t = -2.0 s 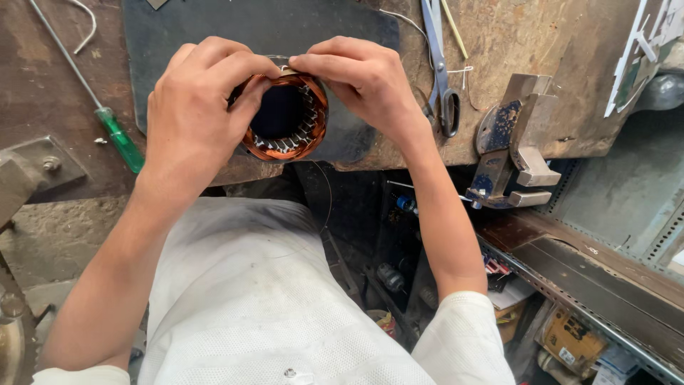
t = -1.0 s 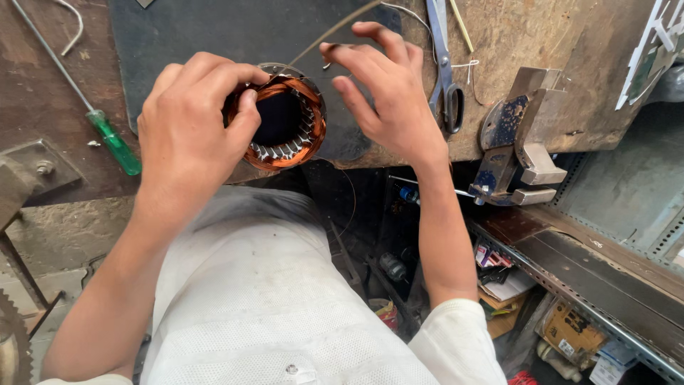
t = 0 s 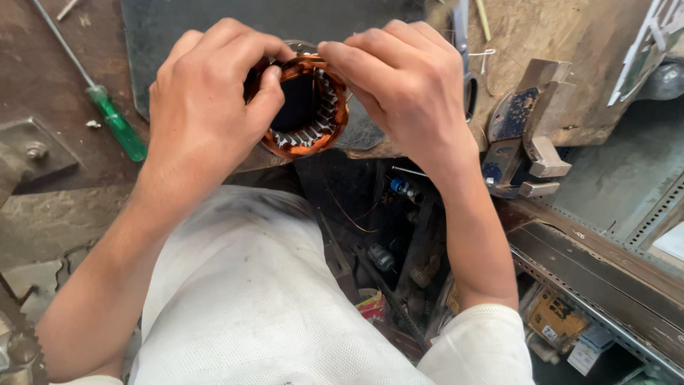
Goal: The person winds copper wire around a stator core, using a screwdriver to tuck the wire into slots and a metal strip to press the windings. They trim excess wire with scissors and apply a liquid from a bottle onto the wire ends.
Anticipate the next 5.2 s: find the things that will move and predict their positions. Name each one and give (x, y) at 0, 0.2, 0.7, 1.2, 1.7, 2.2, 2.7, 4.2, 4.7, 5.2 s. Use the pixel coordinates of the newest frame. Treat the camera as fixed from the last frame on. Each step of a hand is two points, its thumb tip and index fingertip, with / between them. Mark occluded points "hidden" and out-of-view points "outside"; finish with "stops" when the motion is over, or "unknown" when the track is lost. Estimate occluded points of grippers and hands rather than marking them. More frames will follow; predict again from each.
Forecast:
stator with copper windings: (296, 104) (294, 101) (295, 104) (296, 101) (277, 100) (287, 99) (286, 100) (290, 99) (286, 89) (279, 116)
thin shiny flexible strip: (306, 57) (307, 67) (314, 67) (347, 100) (321, 146) (407, 18) outside (327, 196) (345, 173) (348, 71)
thin copper wire: (347, 217) (350, 216) (338, 213) (337, 205) (374, 178) (334, 150) (344, 166) hidden (370, 181) (272, 117)
left hand: (267, 75)/(280, 58) (268, 75)/(277, 66) (263, 82)/(284, 57) (268, 93)/(301, 58) (260, 82)/(265, 62) (282, 73)/(293, 50) (279, 68)/(285, 54) (281, 74)/(311, 41) (279, 41)/outside (247, 171)/(224, 151)
right hand: (343, 69)/(331, 50) (352, 86)/(338, 69) (351, 98)/(333, 75) (363, 125)/(360, 103) (310, 153)/(313, 125) (358, 57)/(351, 16) (351, 48)/(355, 37) (339, 141)/(338, 108) (257, 207)/(261, 175) (382, 197)/(371, 185)

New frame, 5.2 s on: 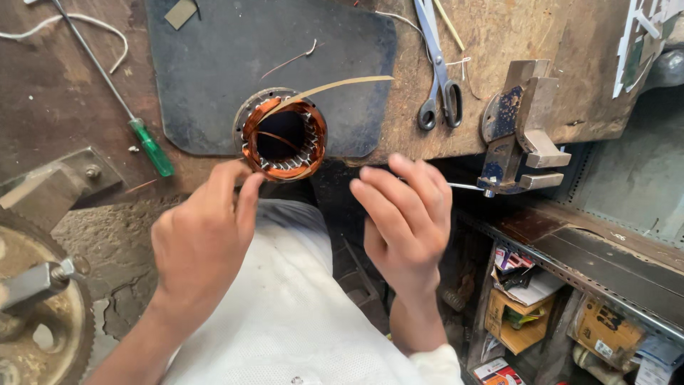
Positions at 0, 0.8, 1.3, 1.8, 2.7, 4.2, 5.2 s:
thin shiny flexible strip: (326, 87) (306, 96) (329, 72) (330, 82) (292, 101) (306, 117) (323, 154)
thin copper wire: (278, 138) (288, 139) (288, 139) (296, 188) (375, 177) stops
left hand: (257, 183)/(238, 168) (269, 109)/(279, 96) (270, 111)/(284, 98) (268, 109)/(281, 95) (271, 108)/(280, 94) (270, 128)/(284, 103) (257, 148)/(280, 106)
right hand: (370, 190)/(357, 178) (332, 106)/(328, 92) (410, 211)/(415, 195) (312, 207)/(310, 196) (314, 117)/(307, 97) (324, 149)/(318, 127) (327, 161)/(321, 129)

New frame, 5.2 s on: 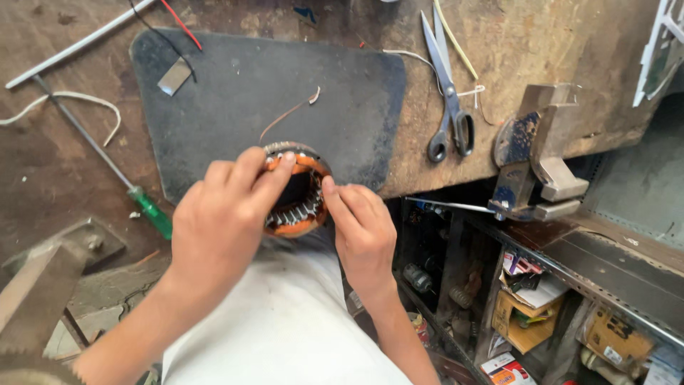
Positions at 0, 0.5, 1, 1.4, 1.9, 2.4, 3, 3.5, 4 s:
stator with copper windings: (290, 190) (288, 175) (287, 139) (287, 144) (288, 146) (289, 147) (289, 150) stops
thin shiny flexible strip: (329, 187) (334, 192) (333, 152) (332, 107) (306, 110) (297, 105) (285, 99) (291, 119) (297, 120)
left hand: (262, 196)/(285, 153) (284, 145)/(330, 89) (284, 171)/(230, 113) (268, 122)/(262, 94) (264, 122)/(267, 100) (265, 125)/(267, 102) (267, 131)/(265, 114) (267, 134)/(266, 118) (262, 147)/(268, 125)
right hand: (335, 204)/(328, 177) (303, 203)/(296, 190) (319, 102)/(307, 85) (327, 130)/(337, 101) (328, 131)/(325, 111) (327, 127)/(309, 62) (333, 110)/(307, 96) (333, 123)/(313, 113) (340, 129)/(319, 111)

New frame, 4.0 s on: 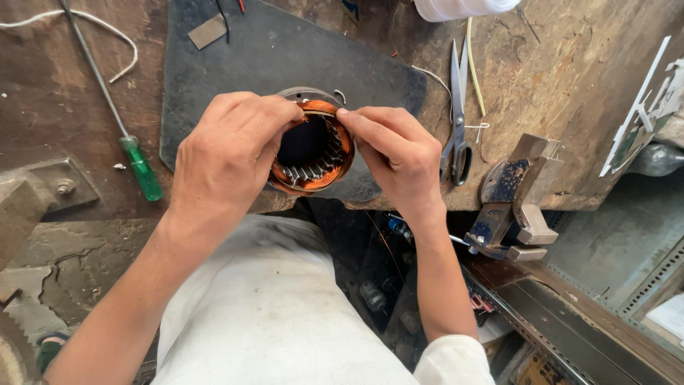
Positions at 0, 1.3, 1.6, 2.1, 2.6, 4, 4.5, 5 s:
stator with copper windings: (309, 143) (307, 138) (304, 133) (295, 130) (290, 121) (296, 136) (296, 136) (291, 122)
thin copper wire: (383, 237) (383, 237) (383, 237) (383, 237) (383, 237) (383, 237) (368, 222) (350, 247)
left hand: (279, 132)/(293, 110) (324, 102)/(324, 86) (296, 114)/(312, 78) (314, 81)/(303, 73) (315, 177)/(319, 145) (297, 151)/(264, 104) (352, 204)/(357, 191) (260, 148)/(220, 118)
right hand: (357, 133)/(345, 111) (353, 145)/(341, 106) (345, 140)/(337, 103) (317, 102)/(320, 91) (348, 168)/(356, 113) (357, 132)/(358, 59) (383, 223)/(381, 214) (341, 114)/(329, 87)

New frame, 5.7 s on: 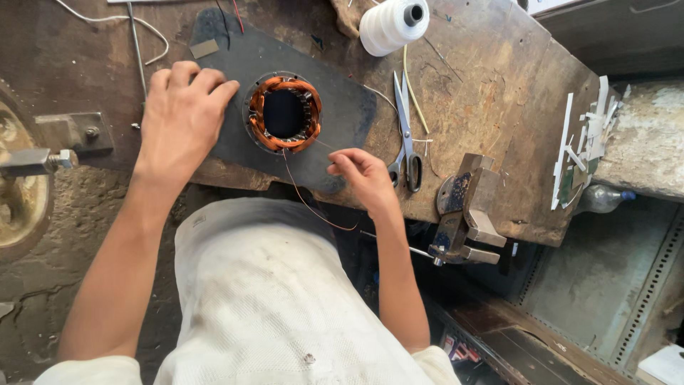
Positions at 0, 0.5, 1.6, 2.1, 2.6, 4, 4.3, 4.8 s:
thin copper wire: (305, 203) (305, 203) (276, 176) (287, 169) (292, 174) (289, 172) (288, 165) (285, 172)
left hand: (232, 100)/(249, 71) (231, 236)/(229, 230) (259, 197)/(257, 197) (293, 202)/(293, 190) (297, 203)/(293, 201) (297, 208)/(293, 204) (273, 193)/(263, 173) (292, 211)/(290, 204)
right hand: (336, 160)/(329, 158) (406, 175)/(401, 162) (302, 201)/(296, 208) (295, 165)/(284, 174) (291, 203)/(283, 199) (291, 195)/(282, 196) (307, 180)/(303, 187) (291, 182)/(278, 186)

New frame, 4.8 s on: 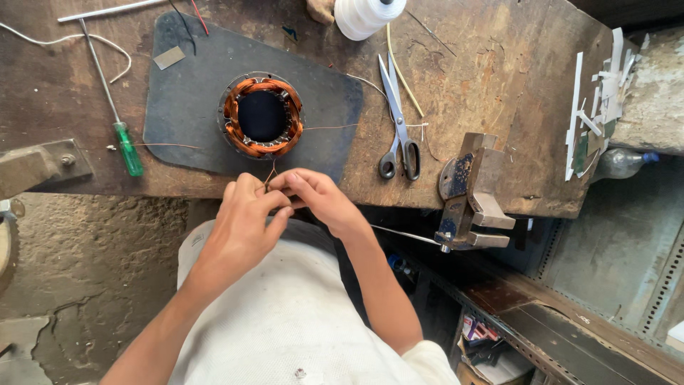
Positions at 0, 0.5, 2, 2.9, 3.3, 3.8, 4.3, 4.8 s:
thin copper wire: (271, 175) (273, 172) (273, 169) (275, 174) (272, 171) (268, 179) (279, 173) (269, 194)
left hand: (286, 212)/(283, 205) (282, 200)/(285, 195) (291, 213)/(286, 201) (257, 200)/(255, 194) (284, 217)/(284, 203) (283, 213)/(282, 206) (291, 203)/(290, 202) (261, 222)/(258, 217)
right hand: (282, 182)/(270, 188) (268, 236)/(265, 235) (284, 177)/(273, 182) (299, 193)/(292, 203) (282, 180)/(270, 187) (275, 219)/(262, 214) (268, 247)/(263, 241) (268, 249)/(267, 245)

